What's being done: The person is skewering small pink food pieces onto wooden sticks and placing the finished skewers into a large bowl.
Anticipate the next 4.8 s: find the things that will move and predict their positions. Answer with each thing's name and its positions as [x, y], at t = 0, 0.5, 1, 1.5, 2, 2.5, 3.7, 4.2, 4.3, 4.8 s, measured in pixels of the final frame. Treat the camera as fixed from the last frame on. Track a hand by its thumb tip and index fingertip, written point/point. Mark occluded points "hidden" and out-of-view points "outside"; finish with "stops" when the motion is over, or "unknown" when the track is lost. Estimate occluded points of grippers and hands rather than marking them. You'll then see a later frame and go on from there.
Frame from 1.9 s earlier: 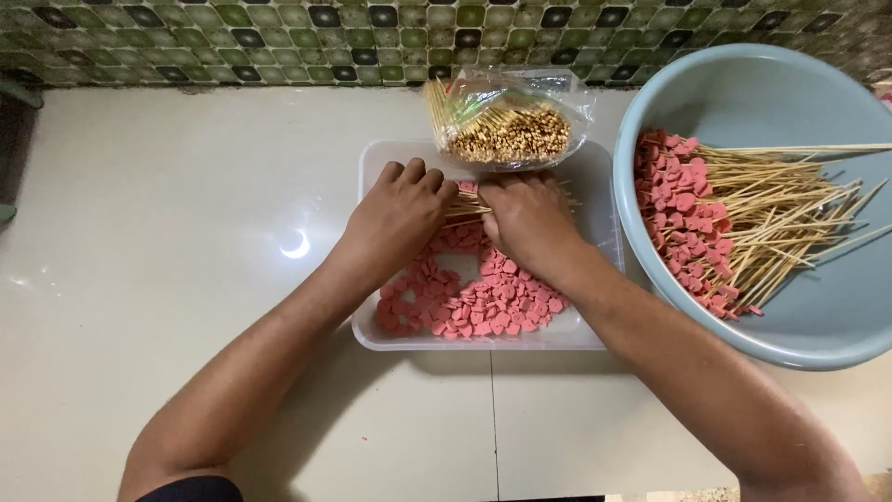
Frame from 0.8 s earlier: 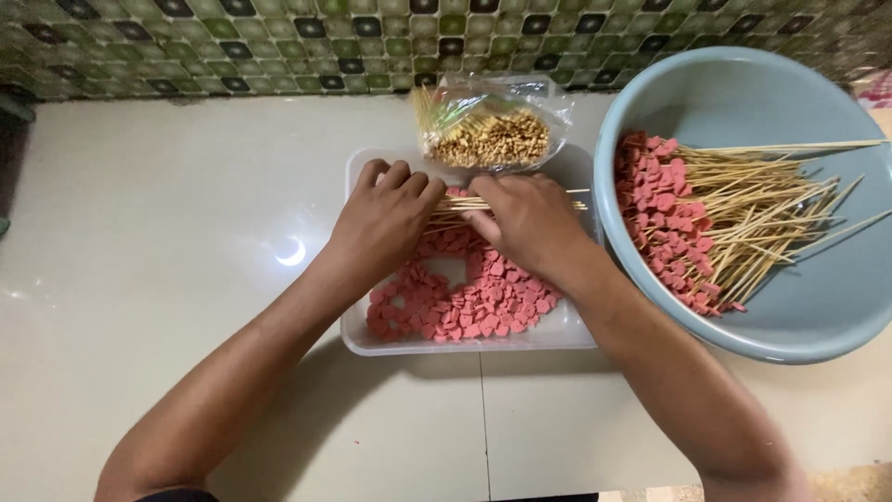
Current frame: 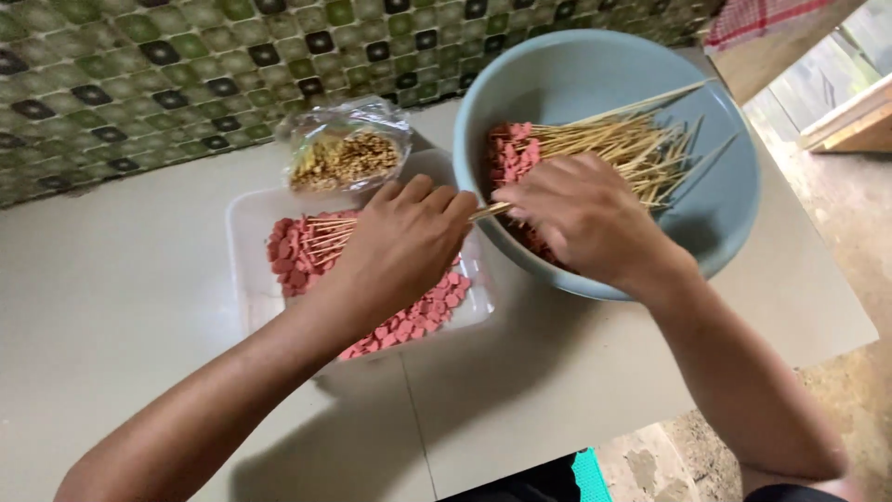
bunch of skewers with pink pieces: [486, 212] [611, 182] [600, 173] [597, 171] hidden hidden hidden hidden hidden hidden
bunch of skewers with pink pieces: [334, 240] [334, 240] [334, 240] [334, 240] [334, 240] [334, 240] [369, 234] [365, 227] stops
left hand: [461, 223]/[457, 220] [581, 208]/[585, 193] [571, 216]/[585, 189] [578, 221]/[584, 182] [482, 233]/[482, 197] [349, 259]/[337, 239] [342, 246]/[351, 232] [331, 250]/[343, 239] [328, 249]/[337, 238] [319, 246]/[319, 247]
right hand: [512, 213]/[506, 200] [637, 181]/[623, 171] [629, 175]/[613, 171] [629, 174]/[614, 168] [523, 193]/[507, 193] [369, 231]/[355, 235] [398, 246]/[389, 237] [386, 235]/[389, 234] [383, 236]/[380, 232] [386, 222]/[386, 225]

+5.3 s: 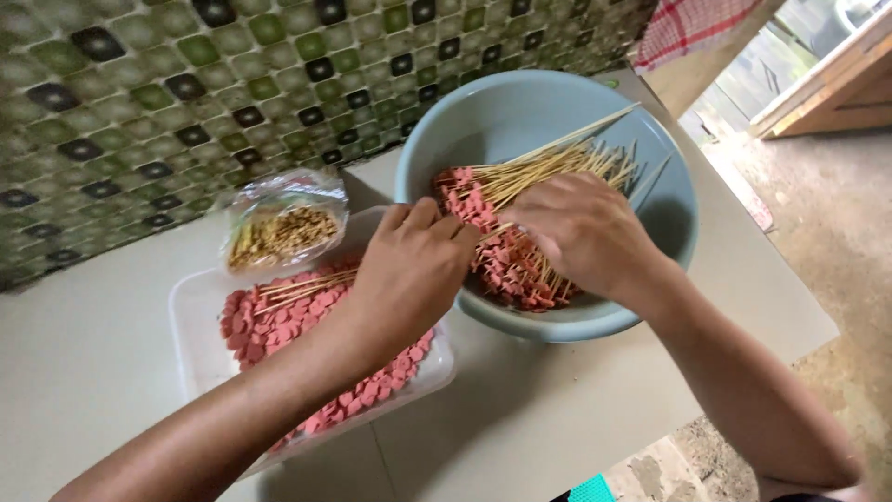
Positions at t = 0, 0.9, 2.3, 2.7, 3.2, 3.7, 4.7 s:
bunch of skewers with pink pieces: [492, 231] [521, 188] hidden hidden hidden hidden hidden
bunch of skewers with pink pieces: [307, 289] [307, 289] [307, 289] [315, 279] [328, 289] [334, 296] [318, 301]
left hand: [458, 248]/[461, 252] [497, 228]/[496, 200] [281, 341]/[279, 324] [292, 310]/[297, 291] [292, 301]/[298, 289] [286, 315]/[298, 302] [288, 328]/[284, 318]
right hand: [522, 224]/[506, 220] [549, 186]/[540, 182] [310, 316]/[301, 308] [316, 305]/[302, 293] [339, 301]/[325, 287] [345, 313]/[333, 290] [320, 304]/[318, 298]

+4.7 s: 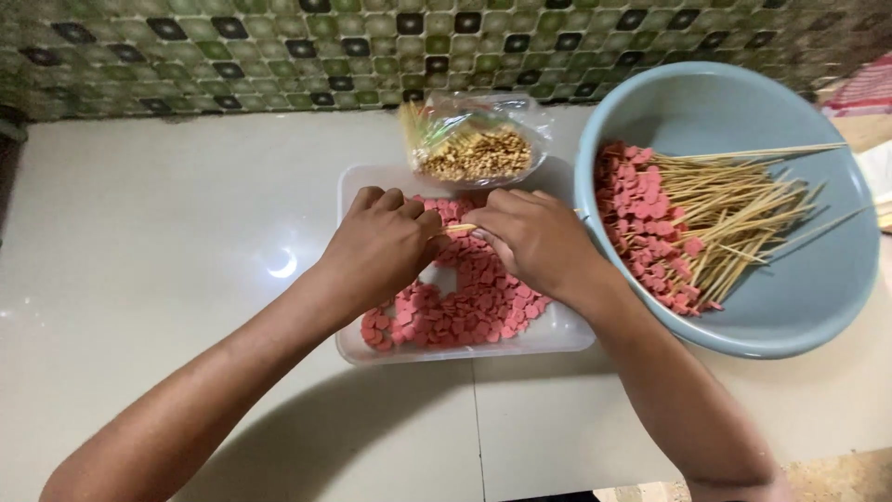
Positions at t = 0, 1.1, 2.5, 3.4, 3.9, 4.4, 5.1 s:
bunch of skewers with pink pieces: [457, 229] [731, 223] hidden hidden hidden hidden hidden
left hand: [434, 244]/[427, 233] [717, 253]/[715, 224] [651, 250]/[652, 217] [455, 169]/[453, 137] [451, 148]/[447, 131] [448, 148]/[446, 134] [480, 163]/[485, 129]
right hand: [477, 231]/[471, 226] [798, 227]/[792, 219] [711, 217]/[698, 208] [480, 163]/[478, 158] [476, 156]/[482, 158] [480, 147]/[483, 158] [484, 150]/[486, 158]

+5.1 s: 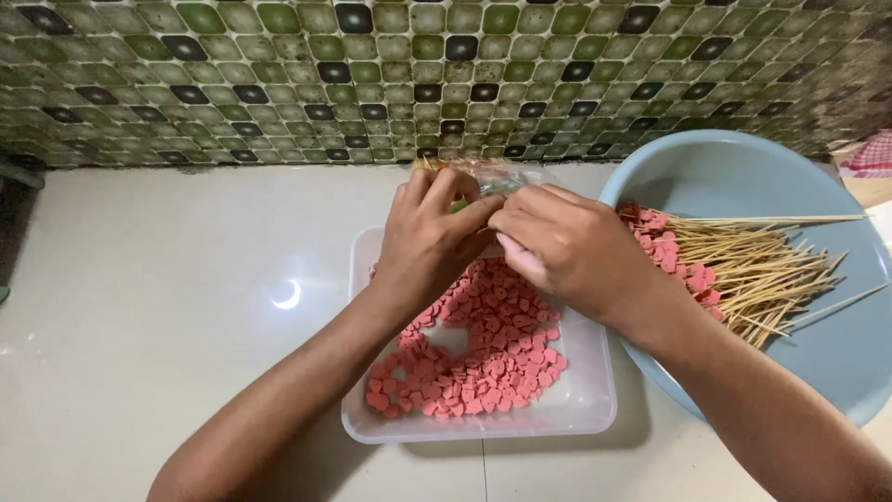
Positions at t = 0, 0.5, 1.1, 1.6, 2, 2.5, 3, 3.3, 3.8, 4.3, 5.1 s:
bunch of bare wooden sticks: hidden [492, 229] [492, 252] [508, 260] [501, 273] [530, 276] [589, 293] [593, 285] [593, 297] [578, 281] [583, 273]
left hand: [492, 230]/[499, 201] [501, 224]/[502, 207] [492, 246]/[509, 242] [500, 264]/[511, 226] [502, 247]/[501, 238] [507, 253]/[496, 230] [519, 288]/[509, 238] [511, 255]/[498, 239] [480, 233]/[506, 217] [428, 192]/[486, 200] [401, 180]/[480, 205]
right hand: [498, 228]/[500, 234] [511, 289]/[507, 214] [481, 251]/[476, 213] [490, 247]/[488, 245] [489, 261]/[481, 249] [510, 264]/[512, 259] [567, 277]/[571, 273] [571, 271]/[572, 269] [537, 272]/[532, 268] [531, 263]/[526, 260] [562, 271]/[555, 266]

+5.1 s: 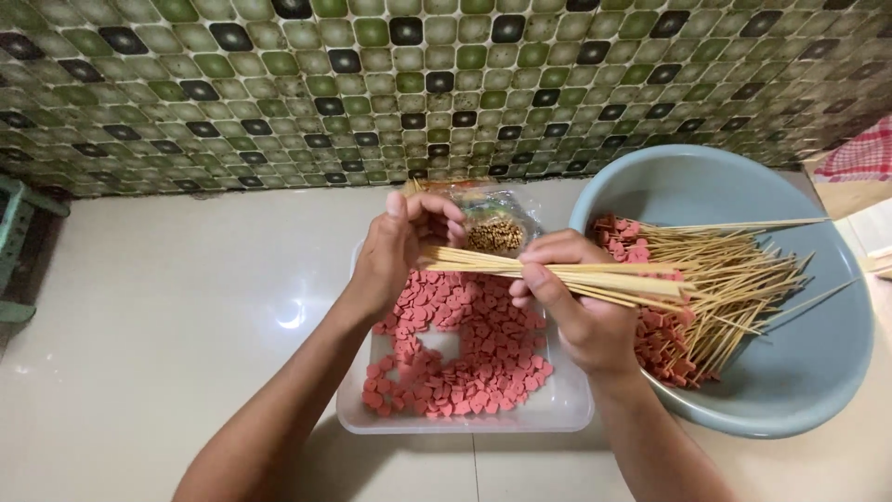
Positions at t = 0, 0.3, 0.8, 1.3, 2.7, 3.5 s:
bunch of bare wooden sticks: [549, 273] [534, 281] [511, 321] [456, 332] [486, 324] [496, 302]
left hand: [387, 196]/[461, 217] [457, 250]/[482, 258] [461, 319]/[450, 353] [417, 314]/[386, 354] [451, 282]/[447, 292] [406, 271]/[417, 280]
right hand: [529, 271]/[523, 267] [494, 279]/[487, 284] [494, 320]/[484, 312] [519, 318]/[508, 310] [498, 338]/[482, 311] [497, 317]/[495, 316]

